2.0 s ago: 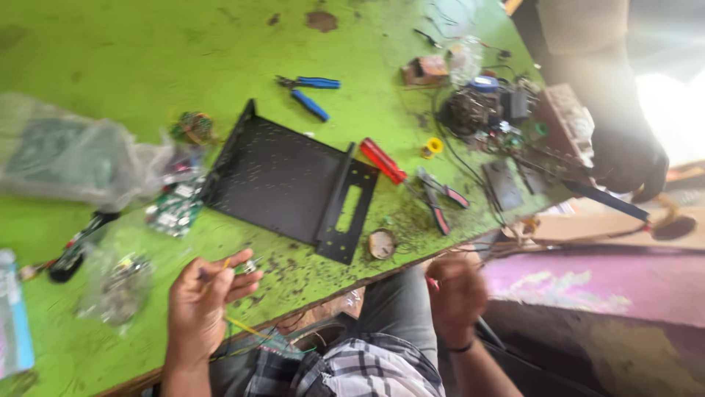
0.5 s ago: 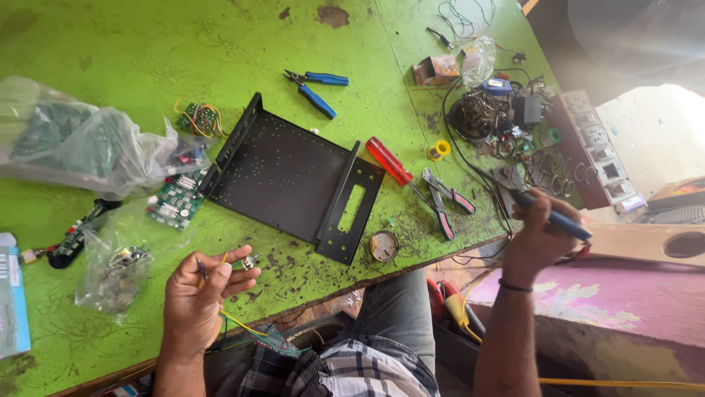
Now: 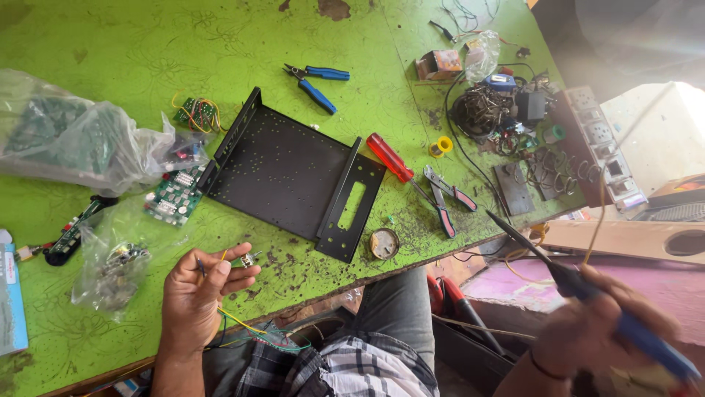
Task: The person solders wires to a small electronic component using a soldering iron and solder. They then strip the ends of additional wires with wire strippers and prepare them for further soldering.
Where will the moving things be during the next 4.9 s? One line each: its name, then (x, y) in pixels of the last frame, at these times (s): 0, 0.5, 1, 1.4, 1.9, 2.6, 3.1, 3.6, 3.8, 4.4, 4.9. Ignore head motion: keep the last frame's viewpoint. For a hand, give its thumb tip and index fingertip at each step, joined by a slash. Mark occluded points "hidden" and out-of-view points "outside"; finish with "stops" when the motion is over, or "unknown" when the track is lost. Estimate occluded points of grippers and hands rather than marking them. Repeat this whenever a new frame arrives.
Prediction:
blue-handled soldering iron: (595, 298) (516, 216) (516, 209) (514, 198) (510, 199) (506, 198) (505, 196) (362, 342) (300, 340) (279, 339) (278, 338)
small metal potentiometer: (248, 260) (250, 262) (252, 262) (253, 262) (254, 262) (256, 262) (252, 262) (229, 279) (224, 279) (217, 285) (216, 284)
thin yellow, green and black wires: (232, 316) (236, 320) (238, 318) (239, 319) (240, 319) (242, 319) (238, 318) (212, 340) (208, 342) (201, 348) (201, 347)
left hand: (223, 264)/(221, 268) (225, 266)/(223, 271) (228, 265)/(226, 268) (229, 266)/(227, 271) (231, 266)/(229, 270) (232, 265)/(231, 271) (227, 264)/(226, 271) (208, 281)/(206, 288) (206, 282)/(203, 290) (200, 285)/(194, 296) (200, 284)/(194, 293)
right hand: (612, 295)/(630, 300) (524, 212)/(536, 210) (522, 204)/(531, 201) (527, 194)/(532, 195) (523, 195)/(528, 195) (519, 193)/(525, 192) (517, 192)/(530, 193) (384, 340)/(398, 316) (324, 340)/(337, 319) (301, 340)/(310, 322) (301, 337)/(310, 319)

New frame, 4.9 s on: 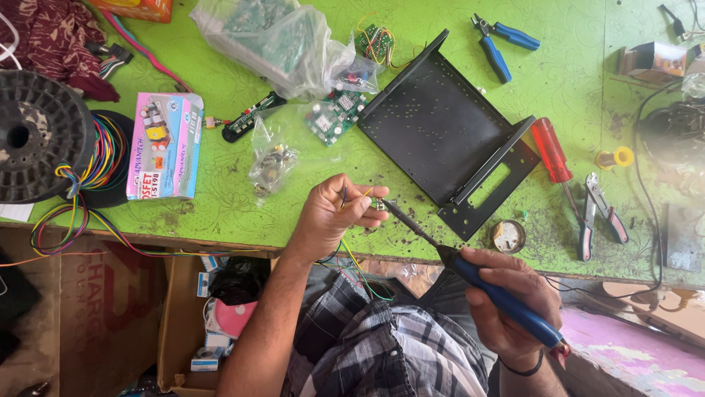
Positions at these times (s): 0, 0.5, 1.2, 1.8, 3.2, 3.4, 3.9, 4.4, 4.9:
blue-handled soldering iron: (474, 275) (478, 274) (457, 216) (434, 180) (432, 174) stops
thin yellow, green and black wires: (349, 253) (348, 252) (350, 254) (351, 249) (353, 234) (344, 234) (350, 238) stops
left hand: (366, 198)/(357, 204) (365, 197)/(357, 204) (365, 197)/(359, 205) (363, 195)/(365, 199) (344, 202)/(349, 196) (332, 191)/(334, 189) (356, 201)/(360, 193) (371, 209)/(369, 209) (367, 207)/(353, 208)
right hand: (470, 284)/(486, 272) (475, 287)/(493, 275) (429, 255)/(421, 239) (402, 229)/(397, 213) (403, 217)/(397, 206) (401, 217)/(396, 205) (399, 218)/(395, 203) stops

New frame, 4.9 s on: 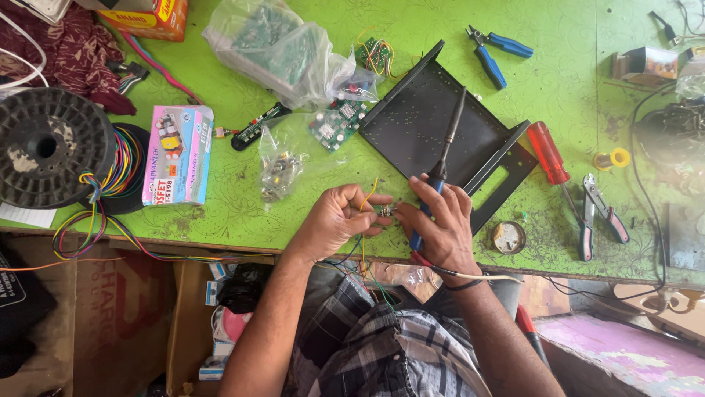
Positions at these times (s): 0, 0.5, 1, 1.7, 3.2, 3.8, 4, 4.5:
blue-handled soldering iron: (435, 180) (581, 275) outside outside (472, 298) (467, 295) (466, 294) (475, 294)
thin yellow, green and black wires: (362, 247) (363, 247) (368, 245) (377, 246) (370, 247) stops
left hand: (374, 214)/(361, 216) (375, 214)/(360, 216) (377, 216)/(366, 219) (383, 216)/(378, 219) (381, 216)/(368, 217) stops
right hand: (401, 221)/(401, 207) (549, 283)/(566, 274) outside outside (474, 316)/(487, 299) (466, 313)/(479, 296) (465, 311)/(478, 295) (477, 312)/(492, 296)

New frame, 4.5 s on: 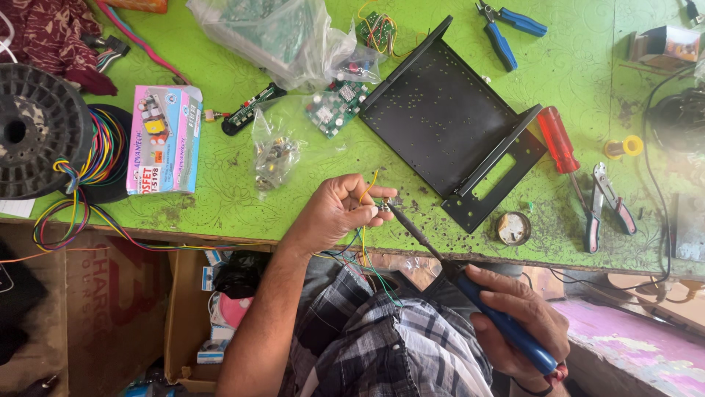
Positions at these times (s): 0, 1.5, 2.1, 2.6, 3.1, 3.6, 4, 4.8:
blue-handled soldering iron: (471, 290) (429, 189) (436, 184) (432, 190) (425, 188) (427, 190) (429, 192) (540, 312)
small metal potentiometer: (386, 204) (392, 215) (396, 219) (392, 228) (388, 224) (389, 228) stops
thin yellow, green and black wires: (362, 241) (363, 246) (371, 260) (377, 268) (370, 260) stops
left hand: (375, 207)/(363, 210) (359, 188)/(369, 191) (382, 228)/(370, 208) (377, 240)/(365, 243) (372, 236)/(364, 238) (375, 238)/(366, 241) (373, 235)/(373, 239) (374, 236)/(368, 242)
right hand: (473, 309)/(489, 292) (405, 230)/(404, 212) (408, 231)/(410, 212) (409, 239)/(406, 220) (406, 234)/(401, 216) (407, 243)/(401, 225) (407, 244)/(404, 228) (551, 337)/(559, 311)

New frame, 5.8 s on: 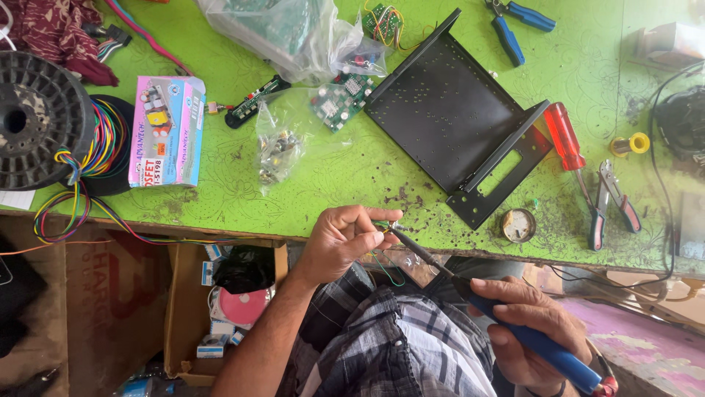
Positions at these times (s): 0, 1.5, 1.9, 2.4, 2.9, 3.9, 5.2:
blue-handled soldering iron: (493, 309) (491, 311) (522, 316) (699, 341) outside (692, 232) (545, 330)
right hand: (498, 327)/(504, 305) (495, 329)/(503, 306) (537, 336)/(545, 316) (685, 357)/outside outside (702, 228)/outside (559, 349)/(565, 342)

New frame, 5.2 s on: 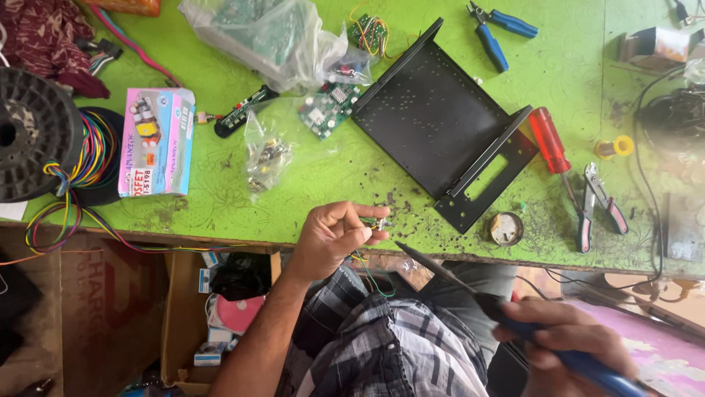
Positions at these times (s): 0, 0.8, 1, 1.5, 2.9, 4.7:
blue-handled soldering iron: (527, 326) (476, 303) (477, 305) (478, 306) (494, 312) hidden
small metal potentiometer: (381, 223) (379, 224) (380, 224) (381, 224) (382, 227) (405, 248)
thin yellow, green and black wires: (361, 261) (359, 262) (359, 261) (359, 261) (360, 261) (398, 278)
left hand: (366, 229)/(358, 238) (367, 232)/(359, 242) (367, 232)/(359, 242) (368, 232)/(360, 241) (367, 233)/(360, 242) (401, 261)/(409, 238)
right hand: (539, 345)/(546, 338) (481, 319)/(490, 307) (484, 323)/(490, 306) (486, 320)/(492, 307) (499, 336)/(505, 314) (630, 308)/outside

